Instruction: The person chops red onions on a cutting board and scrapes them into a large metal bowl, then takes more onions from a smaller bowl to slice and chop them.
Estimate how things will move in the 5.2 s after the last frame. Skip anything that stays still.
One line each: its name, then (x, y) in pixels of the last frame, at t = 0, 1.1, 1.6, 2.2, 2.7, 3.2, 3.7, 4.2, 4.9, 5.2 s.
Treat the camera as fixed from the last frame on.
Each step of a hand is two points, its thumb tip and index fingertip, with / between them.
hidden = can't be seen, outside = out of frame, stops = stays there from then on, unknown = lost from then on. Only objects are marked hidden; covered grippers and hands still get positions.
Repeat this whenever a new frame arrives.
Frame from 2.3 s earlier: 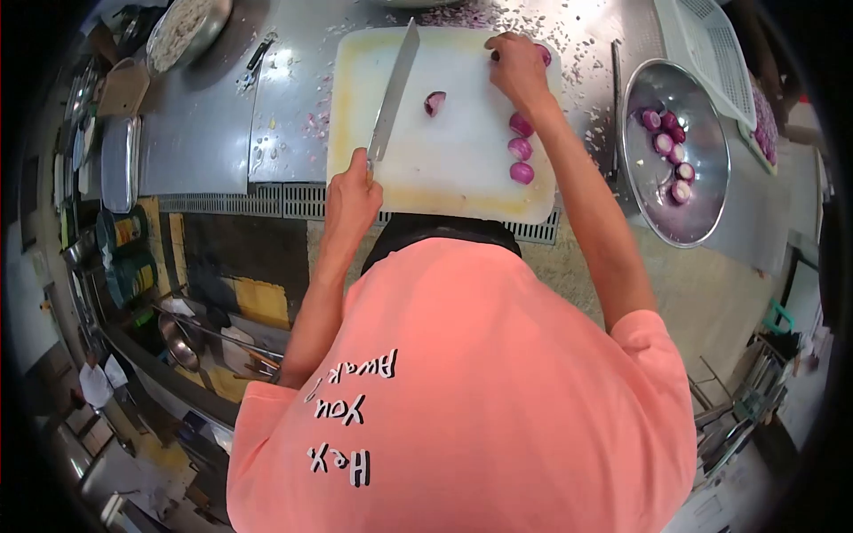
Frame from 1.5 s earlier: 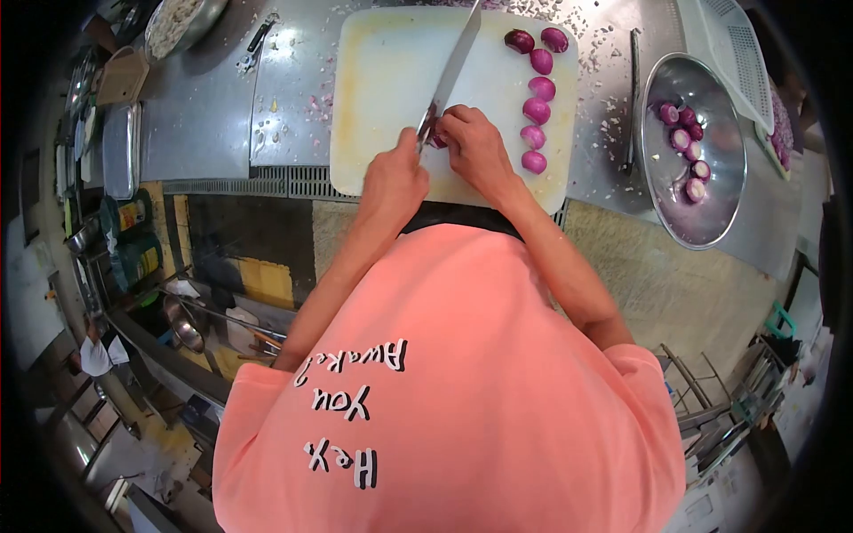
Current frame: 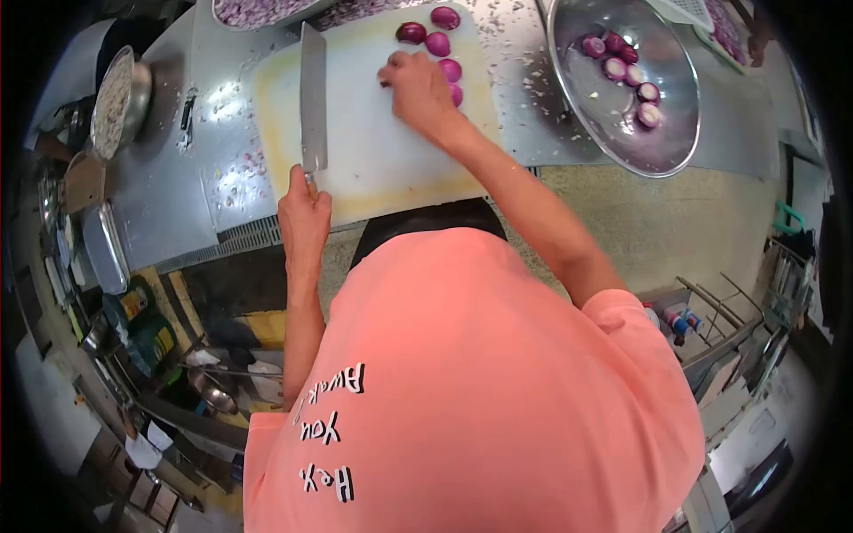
large kitchen knife: (313, 104) (312, 102) (336, 127) (333, 110) (343, 110) (349, 107) (359, 99) (272, 135) (282, 143) (312, 124)
dark red onion half: (386, 81) (405, 70) stops
peeled red onion: hidden (361, 123) (355, 121) (355, 162) (358, 166) (359, 166) (363, 161) (381, 133) (408, 93) (408, 93)
red onion half: hidden hidden hidden (312, 122) (312, 122) (312, 122) (312, 122) (312, 122) (356, 139) (347, 158)
left hand: (322, 191)/(310, 176) (318, 187)/(305, 168) (329, 225)/(318, 204) (331, 199)/(319, 182) (343, 209)/(330, 190) (347, 197)/(335, 175) (360, 182)/(346, 162) (296, 220)/(282, 202) (303, 225)/(287, 212) (319, 215)/(304, 194)
right hand: (395, 85)/(383, 76) (361, 116)/(352, 101) (363, 111)/(356, 109) (359, 166)/(351, 155) (366, 160)/(359, 157) (370, 158)/(365, 158) (378, 159)/(371, 156) (380, 132)/(366, 125) (362, 140)/(355, 126) (361, 156)/(351, 145)

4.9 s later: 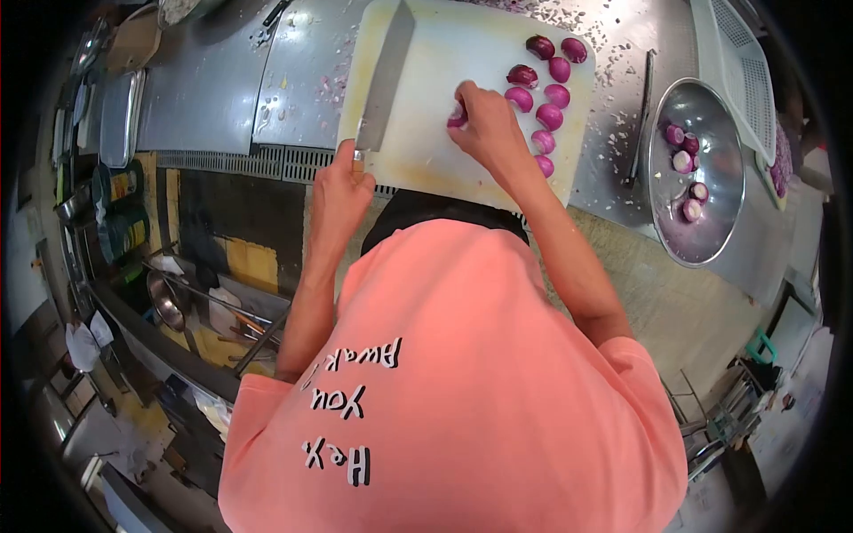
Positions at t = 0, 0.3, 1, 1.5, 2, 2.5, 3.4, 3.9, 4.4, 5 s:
large kitchen knife: (384, 83) (429, 79) (471, 68) (478, 76) (476, 74) (428, 67) (430, 63) (437, 100) (453, 71) (466, 68)
red onion half: (457, 115) (442, 129) (444, 131) (448, 131) (448, 127) (474, 124) (521, 121) stops
peeled red onion: (682, 161) (682, 161) (682, 161) (682, 161) (682, 161) (682, 161) (588, 81) (453, 102) (451, 116) (440, 137)
left hand: (366, 171)/(355, 151) (393, 169)/(386, 142) (427, 147)/(424, 124) (432, 155)/(432, 133) (431, 148)/(426, 121) (397, 151)/(392, 124) (398, 143)/(394, 117) (383, 195)/(380, 165) (406, 147)/(403, 126) (421, 148)/(418, 129)
right hand: (461, 119)/(460, 102) (453, 132)/(450, 118) (455, 128)/(452, 125) (462, 130)/(458, 127) (464, 128)/(464, 126) (523, 126)/(512, 118) (596, 75)/(593, 63) (470, 95)/(468, 89) (454, 116)/(451, 101) (454, 135)/(446, 124)

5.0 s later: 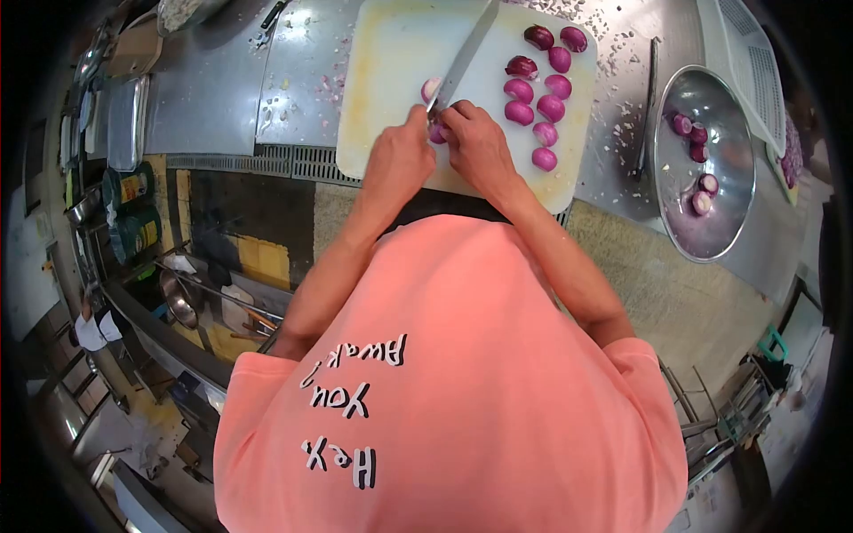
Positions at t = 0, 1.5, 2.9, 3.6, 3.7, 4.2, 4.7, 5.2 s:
large kitchen knife: (461, 61) (408, 74) (457, 64) (461, 79) (460, 79) (411, 65) stops
peeled red onion: (439, 132) (436, 132) (514, 133) stops
red onion half: (431, 91) (431, 91) (434, 138) (437, 135) (439, 135) (426, 131) (518, 155) (518, 155)
peeled red onion: (701, 203) (701, 203) (701, 203) (701, 203) (701, 203) (701, 203) (697, 191) (693, 182)
left hand: (419, 144)/(415, 125) (383, 166)/(376, 138) (423, 148)/(419, 116) (424, 166)/(421, 137) (422, 175)/(419, 147) (383, 150)/(378, 126) (385, 151)/(382, 124) (383, 148)/(378, 118)
right hand: (453, 129)/(444, 119) (441, 131)/(440, 126) (449, 133)/(441, 125) (454, 137)/(452, 133) (455, 141)/(452, 135) (427, 158)/(422, 146) (695, 146)/(704, 134) (687, 184)/(702, 179)

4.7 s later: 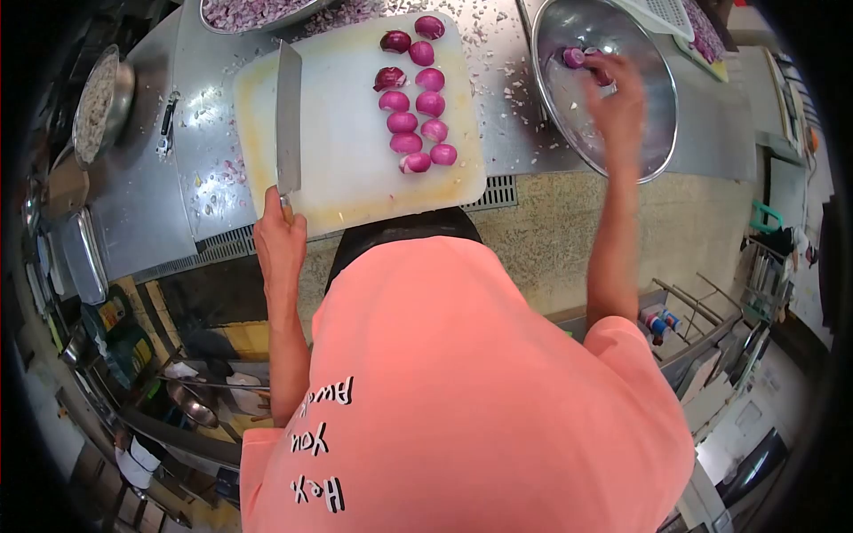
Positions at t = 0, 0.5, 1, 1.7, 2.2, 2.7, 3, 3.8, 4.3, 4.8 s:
large kitchen knife: (288, 123) (287, 121) (287, 125) (326, 120) (313, 130) (315, 127) (319, 121) (341, 109) (275, 128) (275, 126)
peeled red onion: (613, 114) (608, 107) (339, 115) (331, 134) (328, 176) (328, 179) (330, 177) (338, 174) (332, 174) (365, 56)
left hand: (295, 212)/(283, 188) (291, 210)/(277, 185) (294, 213)/(281, 190) (314, 217)/(307, 196) (308, 222)/(298, 204) (311, 214)/(299, 193) (311, 214)/(302, 193) (333, 198)/(322, 180) (286, 214)/(271, 194) (286, 212)/(273, 194)
right hand: (584, 72)/(588, 56) (603, 112)/(618, 100) (345, 125)/(333, 93) (348, 124)/(340, 119) (335, 174)/(330, 164) (339, 166)/(331, 162) (342, 166)/(335, 162) (350, 170)/(343, 165) (331, 169)/(324, 159) (311, 106)/(309, 89)

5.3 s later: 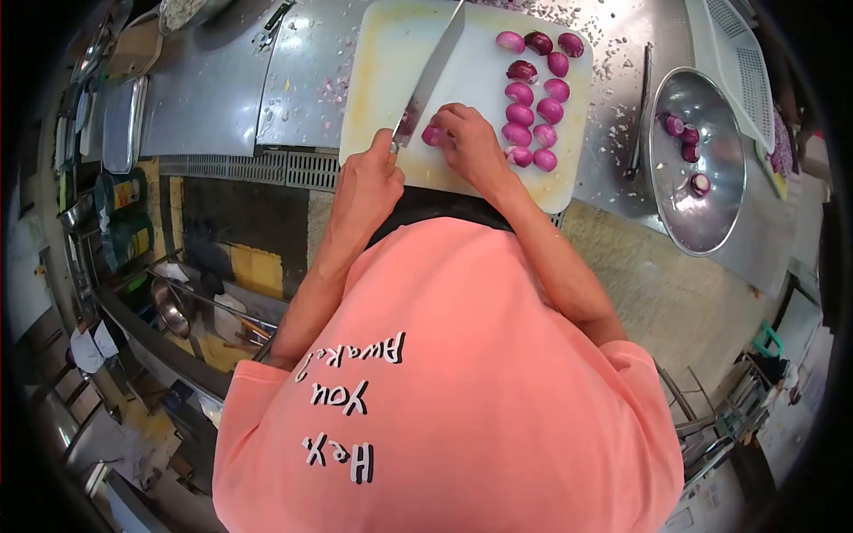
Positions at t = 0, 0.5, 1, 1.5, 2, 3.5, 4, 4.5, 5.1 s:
large kitchen knife: (429, 77) (456, 75) (461, 71) (460, 79) (467, 71) (407, 62) (413, 78) (450, 62) (431, 75)
red onion half: (433, 135) (430, 133) (435, 137) (438, 136) (440, 136) (519, 56) stops
peeled red onion: (673, 125) (673, 125) (673, 125) (673, 125) (673, 125) (678, 98) (446, 96) (449, 102) (420, 136)
left hand: (394, 164)/(388, 139) (413, 159)/(408, 140) (420, 150)/(415, 135) (423, 163)/(417, 147) (430, 146)/(424, 127) (381, 144)/(376, 124) (381, 174)/(369, 156) (416, 142)/(409, 122) (404, 166)/(393, 149)
right hand: (444, 133)/(437, 122) (450, 125)/(442, 120) (450, 131)/(443, 129) (453, 132)/(446, 128) (451, 131)/(448, 127) (662, 95)/(679, 90) (458, 101)/(446, 81) (457, 98)/(450, 90) (435, 130)/(429, 126)

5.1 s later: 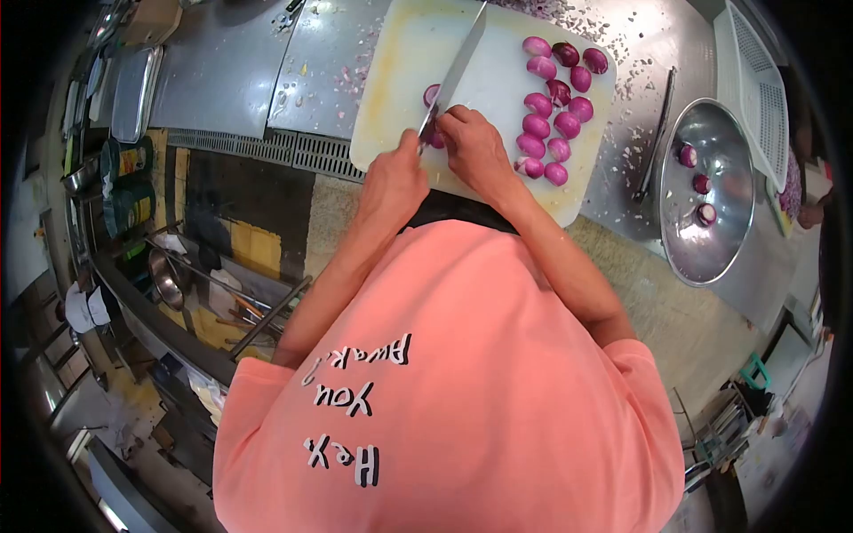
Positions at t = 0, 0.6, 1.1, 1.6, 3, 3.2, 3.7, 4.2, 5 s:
large kitchen knife: (452, 77) (463, 78) (474, 73) (407, 69) (462, 79) (466, 80) (447, 70) (410, 62) (419, 61)
peeled red onion: (435, 137) (439, 137) (442, 137) (504, 71) (519, 72) (519, 72) (519, 72) (519, 72) hidden
red onion half: (432, 96) (432, 96) (432, 96) (432, 96) (435, 144) (438, 143) (440, 139) (523, 101) hidden
peeled red onion: (688, 156) (688, 156) (688, 156) (688, 156) (688, 156) (688, 156) (688, 156) (688, 156) (488, 94)
left hand: (415, 166)/(406, 148) (419, 166)/(413, 149) (432, 152)/(426, 129) (385, 158)/(376, 139) (423, 159)/(417, 135) (428, 163)/(424, 141) (414, 157)/(407, 132) (387, 148)/(382, 128) (386, 142)/(381, 122)
right hand: (450, 133)/(445, 128) (454, 136)/(450, 131) (460, 135)/(458, 130) (506, 76)/(499, 62) (451, 140)/(446, 138) (453, 140)/(448, 139) (448, 136)/(449, 132) (593, 104)/(594, 81) (488, 104)/(492, 71)

